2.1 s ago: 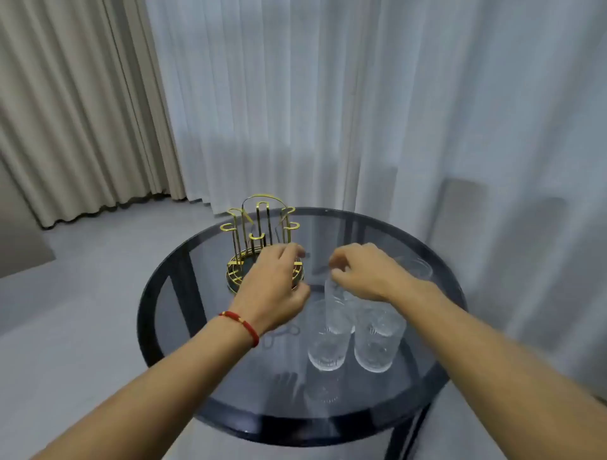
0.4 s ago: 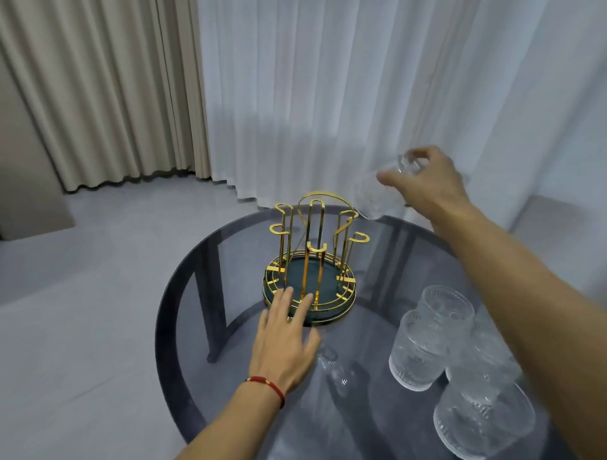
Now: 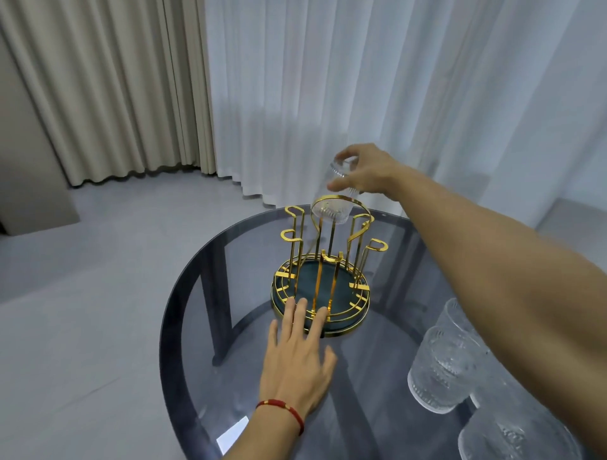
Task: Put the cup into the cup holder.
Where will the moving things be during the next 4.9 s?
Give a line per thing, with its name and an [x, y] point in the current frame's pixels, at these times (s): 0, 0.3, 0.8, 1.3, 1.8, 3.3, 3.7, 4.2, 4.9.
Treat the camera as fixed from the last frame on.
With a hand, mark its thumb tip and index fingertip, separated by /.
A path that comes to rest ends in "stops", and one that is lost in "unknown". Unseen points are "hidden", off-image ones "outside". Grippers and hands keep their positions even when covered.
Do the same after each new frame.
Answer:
clear ribbed glass cup: [336, 194] [329, 229] stops
clear ribbed glass cup: [512, 434] [512, 434] [512, 434] [512, 434] [504, 439] [382, 163] [294, 194] [290, 232] [295, 233]
left hand: [329, 341]/[322, 300] [330, 341]/[323, 300] [328, 340]/[323, 299] [326, 356]/[326, 323] [413, 401]/[429, 395] [328, 357]/[316, 311] [326, 355]/[314, 311] [324, 356]/[316, 313] [334, 361]/[324, 314]
right hand: [326, 188]/[336, 161] [332, 224]/[314, 205] [330, 195]/[323, 188] [516, 340]/[510, 312] [499, 452]/[542, 425] [392, 145]/[415, 127] [283, 174]/[295, 154] [286, 229]/[283, 200] [455, 315]/[448, 289]

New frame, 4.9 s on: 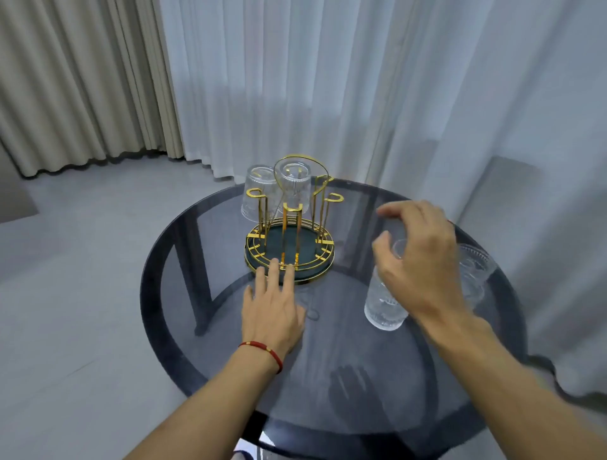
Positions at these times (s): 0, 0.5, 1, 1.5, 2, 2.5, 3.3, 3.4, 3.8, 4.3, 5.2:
clear ribbed glass cup: [385, 302] [395, 288] [356, 284] [346, 279] [388, 179] [337, 167] [323, 196] stops
clear ribbed glass cup: [468, 292] [468, 292] [468, 292] [468, 292] [468, 292] [468, 292] [468, 292] [468, 292] [468, 292] [449, 300] [347, 291]
left hand: [300, 298]/[290, 261] [418, 310]/[386, 255] [372, 279]/[336, 252] [334, 270]/[331, 258] [324, 298]/[314, 258] [322, 297]/[311, 258] [321, 297]/[310, 261] [322, 298]/[310, 263] [331, 306]/[320, 259] [388, 320]/[380, 279] [347, 292]/[331, 264]
right hand: [386, 236]/[381, 217] [423, 313]/[419, 307] [388, 281]/[382, 278] [362, 268]/[372, 251] [398, 161]/[415, 157] [334, 155]/[346, 134] [329, 196]/[335, 172] [353, 188]/[351, 170] [421, 310]/[444, 268] [428, 309]/[468, 291] [372, 275]/[352, 281]

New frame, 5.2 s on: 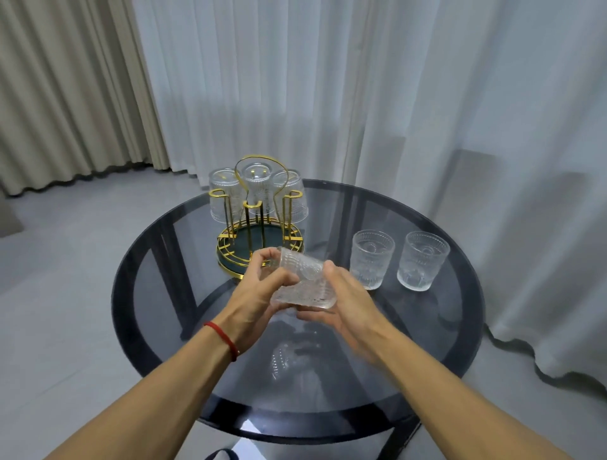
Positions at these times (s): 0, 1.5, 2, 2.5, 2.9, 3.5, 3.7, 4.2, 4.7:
clear ribbed glass cup: [303, 279] [225, 213] stops
clear ribbed glass cup: [421, 261] [421, 261] [421, 261] [421, 261] [421, 261] [435, 262] [376, 262] [298, 273] [323, 201]
left hand: [299, 278]/[289, 255] [281, 297]/[265, 261] [279, 298]/[267, 262] [304, 293]/[308, 277] [356, 302]/[362, 290] [350, 290]/[353, 279] [359, 260]/[347, 248] [291, 254]/[286, 252] [271, 294]/[268, 261]
right hand: [326, 263]/[311, 270] [206, 198]/[231, 177] [218, 212]/[233, 192] [346, 242]/[343, 226] [406, 273]/[467, 257] [413, 266]/[448, 261] [361, 289]/[389, 249] [316, 261]/[311, 263] [323, 197]/[355, 167]

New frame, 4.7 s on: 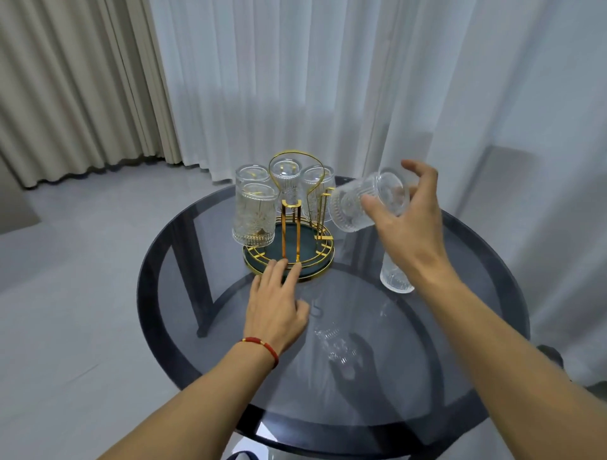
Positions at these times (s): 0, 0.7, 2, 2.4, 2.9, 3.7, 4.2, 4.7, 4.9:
clear ribbed glass cup: [368, 200] [329, 213] [330, 216] [330, 216] hidden hidden [327, 217] [328, 218] [332, 218]
clear ribbed glass cup: [397, 271] [397, 271] [374, 266] [340, 276] [329, 208] [290, 225] stops
left hand: [301, 296]/[297, 261] [301, 297]/[298, 260] [368, 266]/[341, 253] [330, 265]/[325, 254] [304, 295]/[303, 264] [312, 298]/[303, 260] [308, 291]/[296, 263] [304, 289]/[289, 252] [302, 290]/[289, 254]
right hand: [367, 196]/[402, 163] [318, 202]/[342, 176] [359, 290]/[375, 235] [361, 256]/[350, 256] [325, 201]/[338, 167] [268, 212]/[281, 187] [329, 198]/[331, 183] [311, 201]/[330, 175] [317, 202]/[335, 175]

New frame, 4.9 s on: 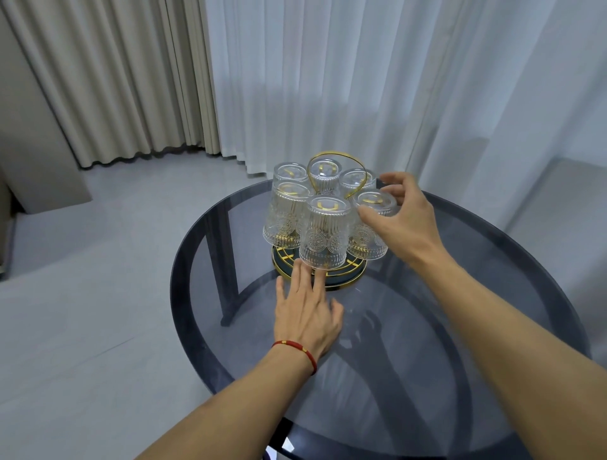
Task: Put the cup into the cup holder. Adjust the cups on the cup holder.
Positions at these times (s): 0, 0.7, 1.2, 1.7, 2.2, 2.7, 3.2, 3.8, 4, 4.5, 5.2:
clear ribbed glass cup: [356, 183] [356, 183] [356, 183] [356, 184] [362, 181] [362, 179] [361, 178] [340, 169] stops
right hand: [357, 207]/[379, 179] [375, 222]/[378, 206] [385, 209]/[384, 192] [371, 158]/[350, 180] [377, 156]/[362, 175] [381, 150]/[366, 159] [383, 152]/[370, 158] [334, 122]/[325, 152] [333, 117]/[321, 151] [332, 116]/[319, 168] [327, 106]/[316, 151]

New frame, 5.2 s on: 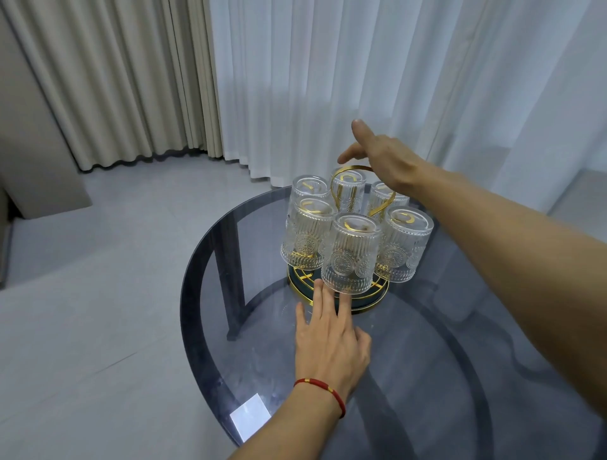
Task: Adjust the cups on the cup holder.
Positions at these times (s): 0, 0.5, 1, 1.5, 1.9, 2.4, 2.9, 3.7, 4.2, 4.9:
left hand: [356, 325]/[343, 282] [356, 327]/[344, 281] [357, 327]/[344, 284] [356, 327]/[345, 284] [355, 327]/[344, 287] [356, 327]/[345, 290] [356, 327]/[343, 290] [358, 327]/[346, 280] [366, 339]/[348, 287] [366, 359]/[349, 326]
right hand: [356, 117]/[338, 164] [302, 139]/[308, 188] [296, 137]/[307, 182] [311, 140]/[320, 162] [311, 207]/[333, 199] [295, 225]/[324, 211] [299, 235]/[316, 197] [345, 252]/[350, 199] [347, 263]/[348, 211] [366, 264]/[362, 223]

